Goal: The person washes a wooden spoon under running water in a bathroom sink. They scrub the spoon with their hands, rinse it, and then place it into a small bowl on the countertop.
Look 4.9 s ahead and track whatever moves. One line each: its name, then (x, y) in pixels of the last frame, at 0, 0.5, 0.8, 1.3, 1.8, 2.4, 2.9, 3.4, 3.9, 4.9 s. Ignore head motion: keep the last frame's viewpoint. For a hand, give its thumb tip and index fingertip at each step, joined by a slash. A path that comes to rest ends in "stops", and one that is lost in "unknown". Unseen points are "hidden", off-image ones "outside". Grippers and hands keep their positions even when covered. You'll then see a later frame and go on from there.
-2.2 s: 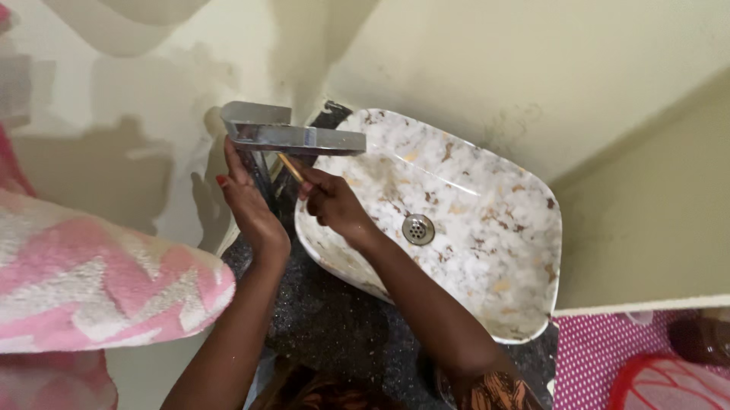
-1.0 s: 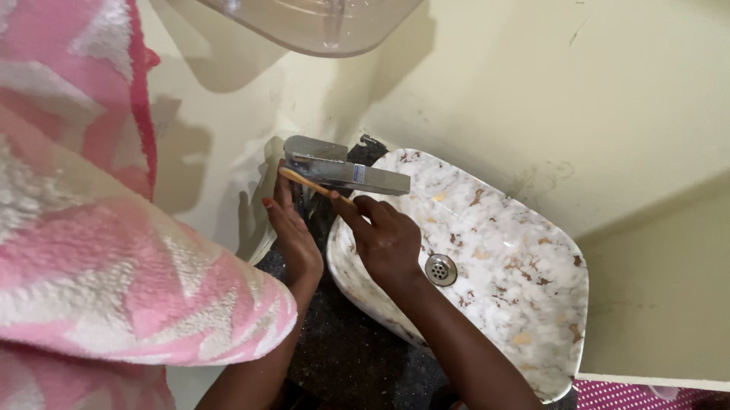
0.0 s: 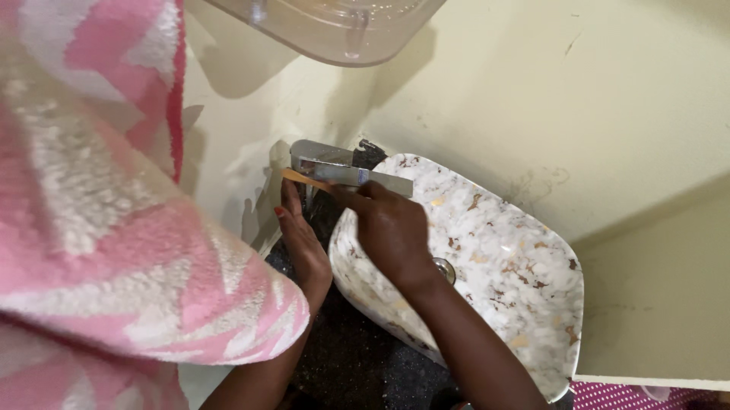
wooden toothbrush: (331, 188) (336, 193) (329, 178) (360, 172) (374, 184) (431, 204) (407, 225) (411, 231) (389, 258) (391, 249)
left hand: (276, 210)/(286, 181) (280, 212)/(286, 176) (278, 209)/(282, 175) (270, 190)/(284, 152) (274, 191)/(279, 154) (329, 168)/(292, 141) (292, 177)/(282, 147) (298, 216)/(285, 188) (347, 235)/(356, 231) (345, 238)/(355, 232)
right hand: (365, 202)/(331, 186) (373, 211)/(340, 188) (363, 200)/(335, 177) (382, 199)/(362, 167) (394, 214)/(379, 182) (438, 220)/(436, 200) (408, 248)/(406, 226) (411, 246)/(416, 220) (399, 245)/(372, 237) (401, 241)/(374, 232)

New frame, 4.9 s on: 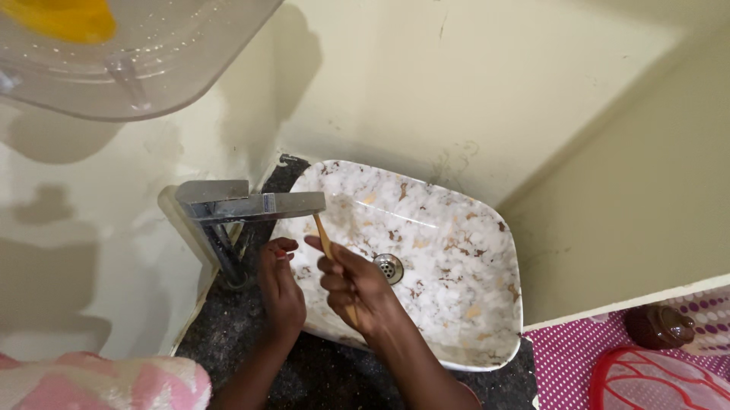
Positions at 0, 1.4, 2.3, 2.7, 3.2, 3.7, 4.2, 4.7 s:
wooden toothbrush: (330, 255) (312, 268) (341, 259) (335, 261) (343, 272) (348, 271) (336, 268) (339, 284)
left hand: (281, 256)/(292, 246) (283, 260)/(292, 252) (250, 192)/(251, 171) (242, 170)/(243, 155) (322, 215)/(336, 220) (325, 222)/(330, 223) (333, 229)/(334, 230) (336, 221)/(338, 232)
right hand: (337, 245)/(308, 243) (316, 276)/(302, 259) (344, 254)/(328, 244) (340, 258)/(319, 251) (346, 268)/(336, 278) (311, 214)/(304, 206) (307, 197)/(312, 204) (352, 206)/(360, 221)

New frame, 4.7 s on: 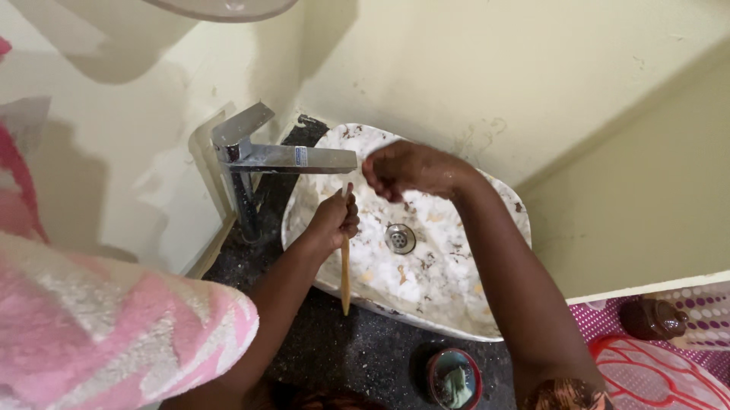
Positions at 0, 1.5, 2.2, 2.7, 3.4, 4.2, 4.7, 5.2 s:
wooden toothbrush: (346, 254) (350, 236) (344, 248) (346, 251) (345, 250) (340, 248) (343, 253) (342, 256)
left hand: (348, 191)/(349, 201) (340, 202)/(349, 203) (345, 189)/(351, 203) (331, 190)/(343, 201) (330, 188)/(332, 196) (332, 198)/(341, 198) (334, 194)/(341, 206) (334, 190)/(337, 205)
right hand: (374, 173)/(380, 188) (357, 217)/(353, 220) (365, 202)/(360, 199) (360, 189)/(362, 197) (287, 158)/(269, 110) (349, 237)/(344, 240) (266, 133)/(241, 123) (229, 171)/(220, 157)

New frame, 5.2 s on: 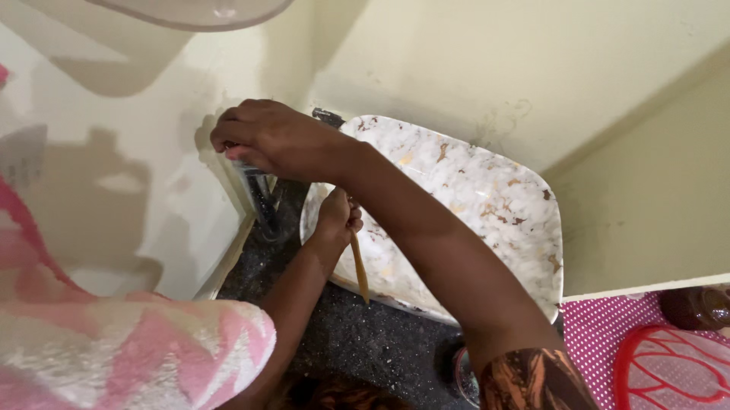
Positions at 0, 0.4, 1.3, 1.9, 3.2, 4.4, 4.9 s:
wooden toothbrush: (356, 246) (359, 237) (355, 234) (348, 246) (358, 242) (378, 237) (377, 250)
left hand: (346, 179)/(350, 195) (355, 196)/(364, 189) (362, 192)/(369, 196) (354, 187)/(358, 200) (354, 189)/(365, 188) (359, 192)/(369, 196) (350, 199)/(356, 209)
right hand: (234, 163)/(226, 149) (353, 201)/(348, 198) (308, 134)/(296, 139) (245, 183)/(233, 141) (371, 160)/(359, 159) (383, 229)/(371, 215) (359, 191)/(359, 205)

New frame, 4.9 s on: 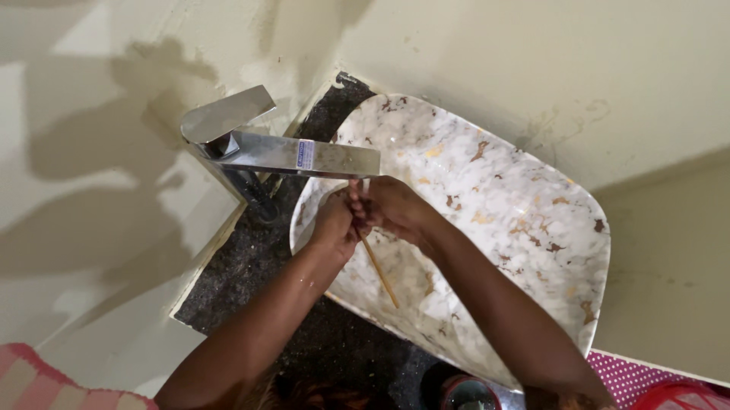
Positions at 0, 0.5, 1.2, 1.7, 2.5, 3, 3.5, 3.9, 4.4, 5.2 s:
left hand: (350, 186)/(355, 199) (364, 190)/(362, 204) (353, 187)/(352, 208) (350, 186)/(360, 200) (353, 189)/(360, 196) (349, 185)/(356, 205) (360, 189)/(356, 197) (355, 194)/(360, 197) (344, 183)/(365, 168) (355, 194)/(365, 191)
right hand: (357, 185)/(354, 202) (287, 156)/(294, 177) (244, 173)/(218, 111) (366, 223)/(360, 216) (260, 141)/(233, 142) (223, 154)/(225, 111) (394, 217)/(392, 212) (348, 197)/(341, 200) (259, 175)/(203, 149) (356, 188)/(349, 190)

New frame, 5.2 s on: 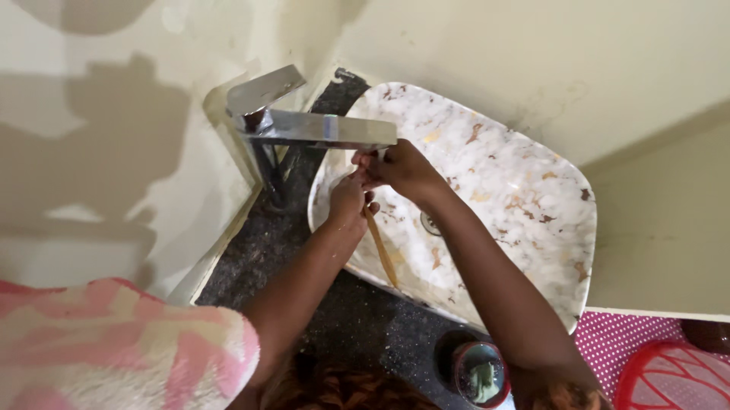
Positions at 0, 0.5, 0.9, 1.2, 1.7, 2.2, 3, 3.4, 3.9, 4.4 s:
wooden toothbrush: (375, 232) (373, 219) (377, 215) (381, 210) (327, 203) (337, 217) (351, 226) (353, 226) (348, 218) (346, 222)
left hand: (358, 177)/(367, 174) (374, 147)/(383, 151) (360, 141)/(370, 154) (370, 152)/(390, 167) (330, 133)/(339, 144) (346, 163)/(356, 158) (378, 189)/(375, 188) (381, 189)/(383, 185) (372, 182)/(373, 183) (360, 160)/(359, 175)
right hand: (365, 162)/(359, 165) (385, 199)/(390, 190) (382, 220)/(377, 202) (378, 195)/(369, 198) (361, 130)/(359, 141) (400, 280)/(369, 261) (367, 188)/(373, 153) (480, 264)/(513, 236) (394, 272)/(389, 239) (379, 173)/(393, 147)

